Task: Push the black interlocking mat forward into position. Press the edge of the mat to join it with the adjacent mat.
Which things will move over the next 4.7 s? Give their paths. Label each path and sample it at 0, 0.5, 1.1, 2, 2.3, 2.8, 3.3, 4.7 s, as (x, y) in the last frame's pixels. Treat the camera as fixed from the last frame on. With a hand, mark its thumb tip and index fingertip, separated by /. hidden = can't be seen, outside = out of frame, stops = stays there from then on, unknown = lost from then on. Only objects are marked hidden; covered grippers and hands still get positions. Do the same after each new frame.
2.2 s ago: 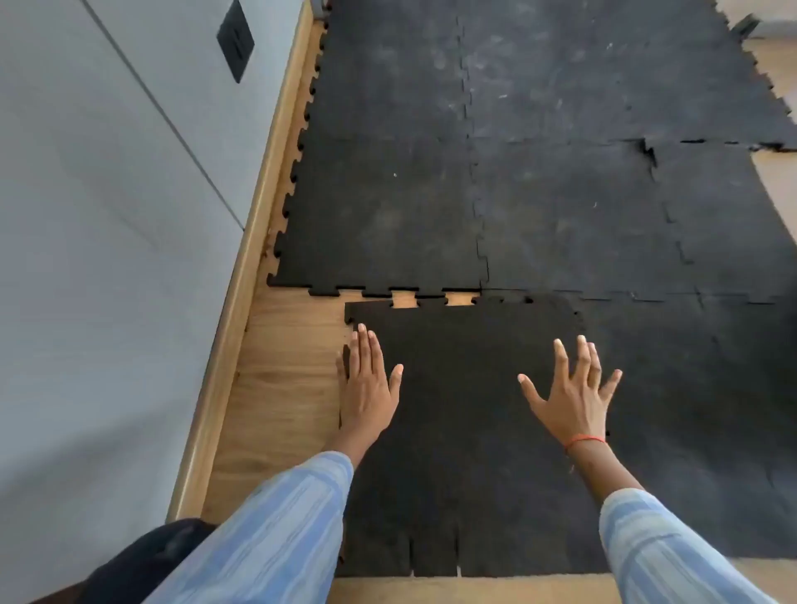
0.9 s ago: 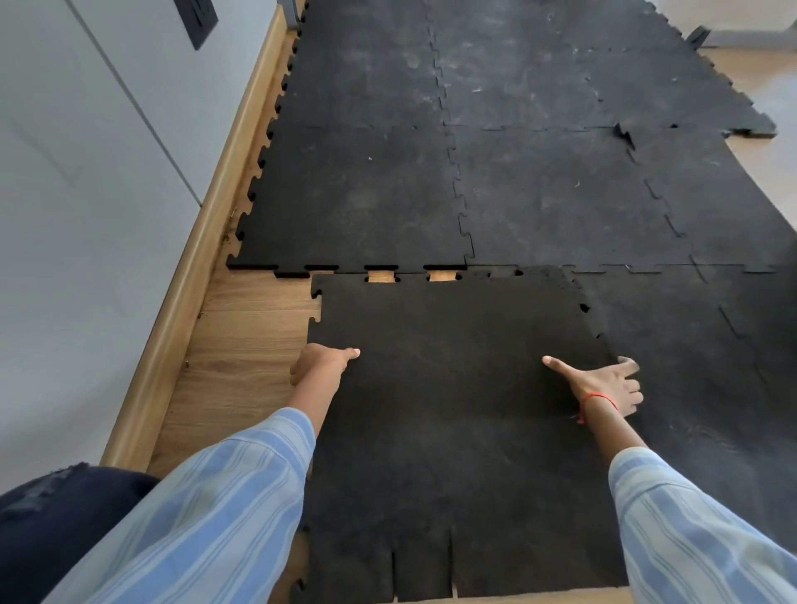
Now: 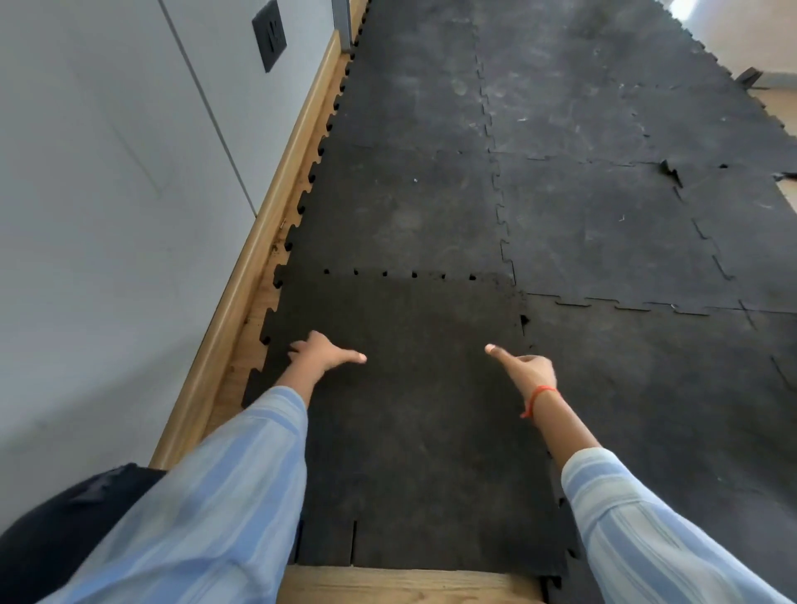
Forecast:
black interlocking floor mat: (405, 411) (385, 408) (389, 404) (396, 376) (383, 374) (373, 377) (377, 387) (381, 391)
left hand: (363, 361)/(309, 335) (358, 435)/(347, 369) (366, 415)/(362, 362) (355, 316)/(330, 265) (346, 320)/(316, 262) (337, 329)/(316, 269) (333, 337)/(310, 275) (330, 332)/(275, 291)
right hand: (486, 345)/(504, 367) (427, 476)/(447, 396) (425, 411)/(445, 381) (399, 319)/(429, 283) (401, 321)/(436, 266) (400, 328)/(436, 272) (397, 334)/(433, 276) (455, 324)/(517, 319)

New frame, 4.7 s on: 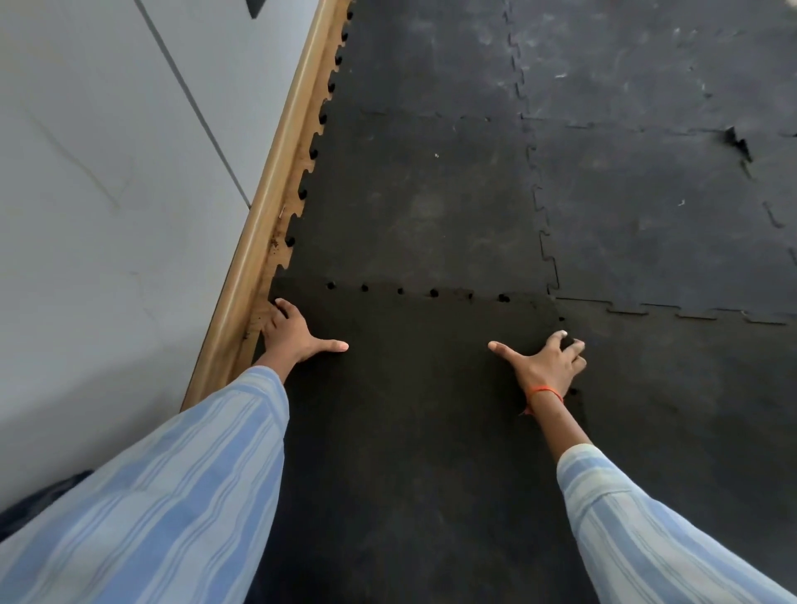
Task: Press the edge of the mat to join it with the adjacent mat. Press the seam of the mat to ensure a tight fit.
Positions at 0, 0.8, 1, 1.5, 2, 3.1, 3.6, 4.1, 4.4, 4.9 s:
black interlocking floor mat: (411, 436) (398, 446) (396, 444) (385, 426) (392, 417) (395, 438) (398, 437) (399, 434) (399, 438) (403, 440)
left hand: (343, 347)/(277, 298) (458, 380)/(426, 328) (491, 394)/(478, 341) (548, 438)/(553, 388) (550, 439)/(554, 388) (534, 380)/(546, 348) (528, 333)/(530, 302) (514, 332)/(518, 299) (467, 345)/(444, 293) (465, 353)/(451, 297)
right hand: (492, 341)/(563, 332) (534, 388)/(595, 385) (539, 388)/(591, 383) (624, 471)/(668, 469) (662, 582)/(675, 568) (560, 432)/(576, 400) (556, 379)/(562, 333) (549, 356)/(555, 318) (489, 322)/(489, 293) (487, 335)/(501, 300)

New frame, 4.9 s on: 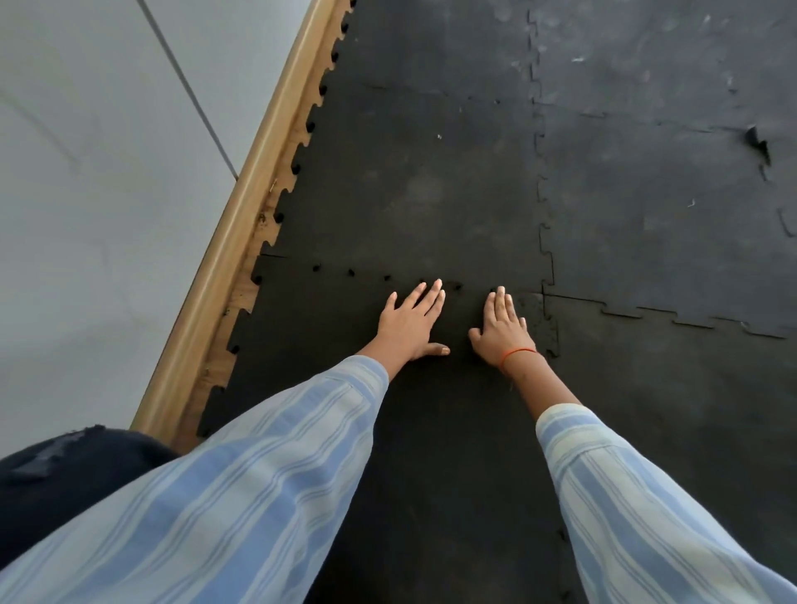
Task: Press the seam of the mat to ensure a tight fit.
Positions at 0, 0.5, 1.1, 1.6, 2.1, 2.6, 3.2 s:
left hand: (449, 346)/(440, 287) (448, 347)/(444, 287) (400, 343)/(371, 274) (350, 310)/(316, 260) (341, 312)/(284, 262) (414, 327)/(388, 278) (473, 373)/(466, 321)
right hand: (474, 329)/(492, 293) (463, 334)/(451, 287) (453, 322)/(459, 285) (368, 307)/(366, 275) (372, 312)/(383, 276) (471, 324)/(500, 294) (508, 360)/(530, 335)

